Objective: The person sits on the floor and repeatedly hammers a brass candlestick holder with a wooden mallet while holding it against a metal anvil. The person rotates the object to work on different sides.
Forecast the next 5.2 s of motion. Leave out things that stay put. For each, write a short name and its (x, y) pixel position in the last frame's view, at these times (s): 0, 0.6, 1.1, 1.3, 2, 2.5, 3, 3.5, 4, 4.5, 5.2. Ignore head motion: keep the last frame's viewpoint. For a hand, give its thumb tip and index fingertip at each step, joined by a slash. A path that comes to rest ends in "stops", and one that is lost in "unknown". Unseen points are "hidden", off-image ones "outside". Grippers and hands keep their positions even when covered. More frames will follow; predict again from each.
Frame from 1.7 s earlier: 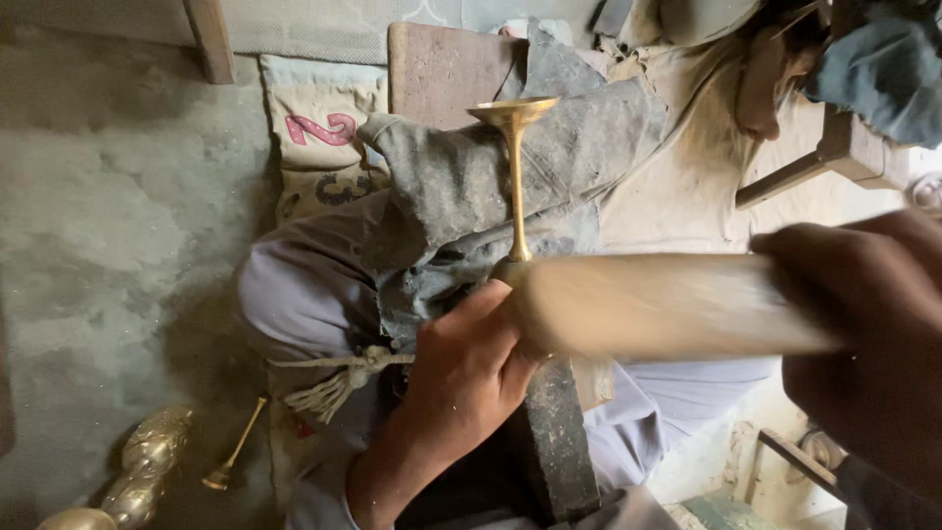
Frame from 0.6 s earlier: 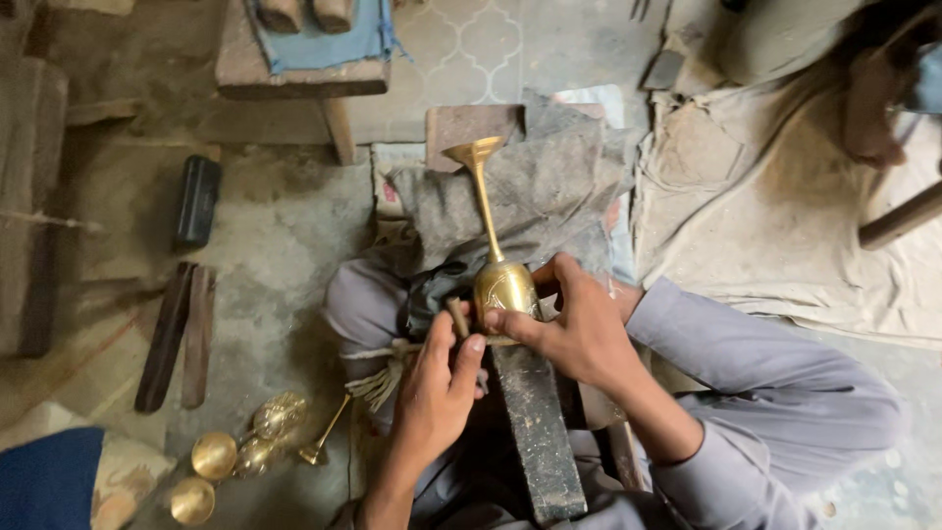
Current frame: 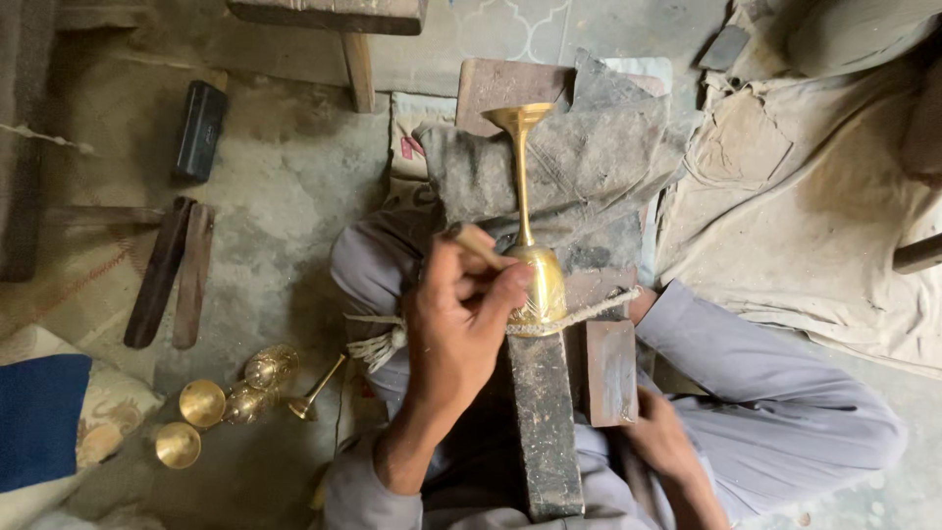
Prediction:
long-stemmed brass goblet (candlestick holder): (527, 236) (527, 230) (534, 266) (533, 257) (525, 225) (529, 217) (536, 218) (538, 221) (529, 217) stops
wooden mallet stick: (642, 478) (655, 118) (546, 202) (555, 182) (725, 252) (915, 234) (924, 256) (905, 211) (904, 228) (679, 250) (856, 228)
small metal chisel: (483, 250) (486, 250) (491, 275) (503, 269) (586, 262) (618, 259) (648, 264) (612, 267) (578, 249) (599, 274) (604, 270)
left hand: (523, 272)/(494, 253) (532, 266)/(502, 257) (538, 277)/(518, 273) (540, 284)/(515, 289) (582, 279)/(580, 246) (594, 284)/(614, 240) (593, 266)/(627, 247) (583, 274)/(606, 257) (588, 278)/(577, 238) (593, 298)/(595, 251) (589, 300)/(592, 254)
right hand: (608, 402)/(618, 376) (705, 217)/(738, 122) (696, 195)/(677, 145) (713, 198)/(699, 142) (807, 286)/(804, 234) (849, 323)/(865, 315) (833, 300)/(862, 273) (825, 299)/(832, 275) (791, 326)/(826, 297) (748, 315)/(775, 302) (745, 285)/(748, 274)

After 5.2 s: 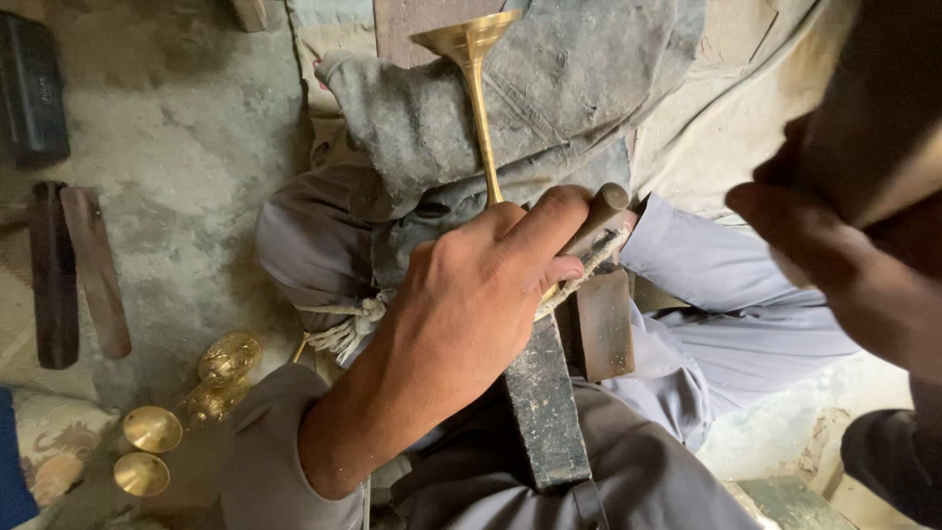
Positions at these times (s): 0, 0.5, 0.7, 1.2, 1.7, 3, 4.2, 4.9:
long-stemmed brass goblet (candlestick holder): (490, 177) (491, 180) (493, 179) (476, 89) (499, 188) stops
wooden mallet stick: (876, 125) (832, 96) (863, 95) (606, 172) (638, 111) (870, 64) (908, 82) (692, 59)
small metal chisel: (592, 225) (581, 227) (586, 236) (579, 234) (572, 231) (570, 226) (541, 231) (546, 247)
left hand: (575, 263)/(575, 208) (571, 272)/(566, 210) (570, 270)/(578, 215) (570, 268)/(557, 210) (578, 272)/(561, 220) (567, 267)/(553, 208) (561, 267)/(535, 216) (565, 273)/(537, 244)
right hand: (744, 209)/(747, 193) (754, 207)/(767, 173) (816, 140)/(800, 132) (779, 195)/(768, 160) (778, 149)/(792, 114) (765, 133)/(765, 90) (755, 149)/(766, 90) (765, 176)/(787, 120)

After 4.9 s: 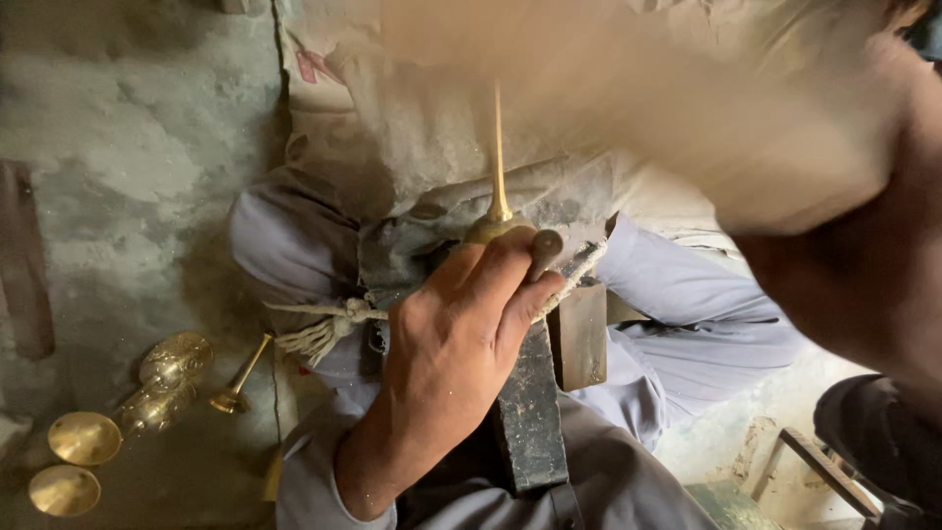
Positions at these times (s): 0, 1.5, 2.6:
long-stemmed brass goblet (candlestick holder): (499, 191) (495, 135) (496, 177)
wooden mallet stick: (677, 96) (602, 209) (600, 84)
small metal chisel: (542, 256) hidden (522, 216)
left hand: (558, 282)/(533, 253) (552, 280)/(512, 273) (549, 248)/(514, 222)
right hand: (734, 205)/(755, 157) (764, 208)/(776, 165) (768, 146)/(769, 75)

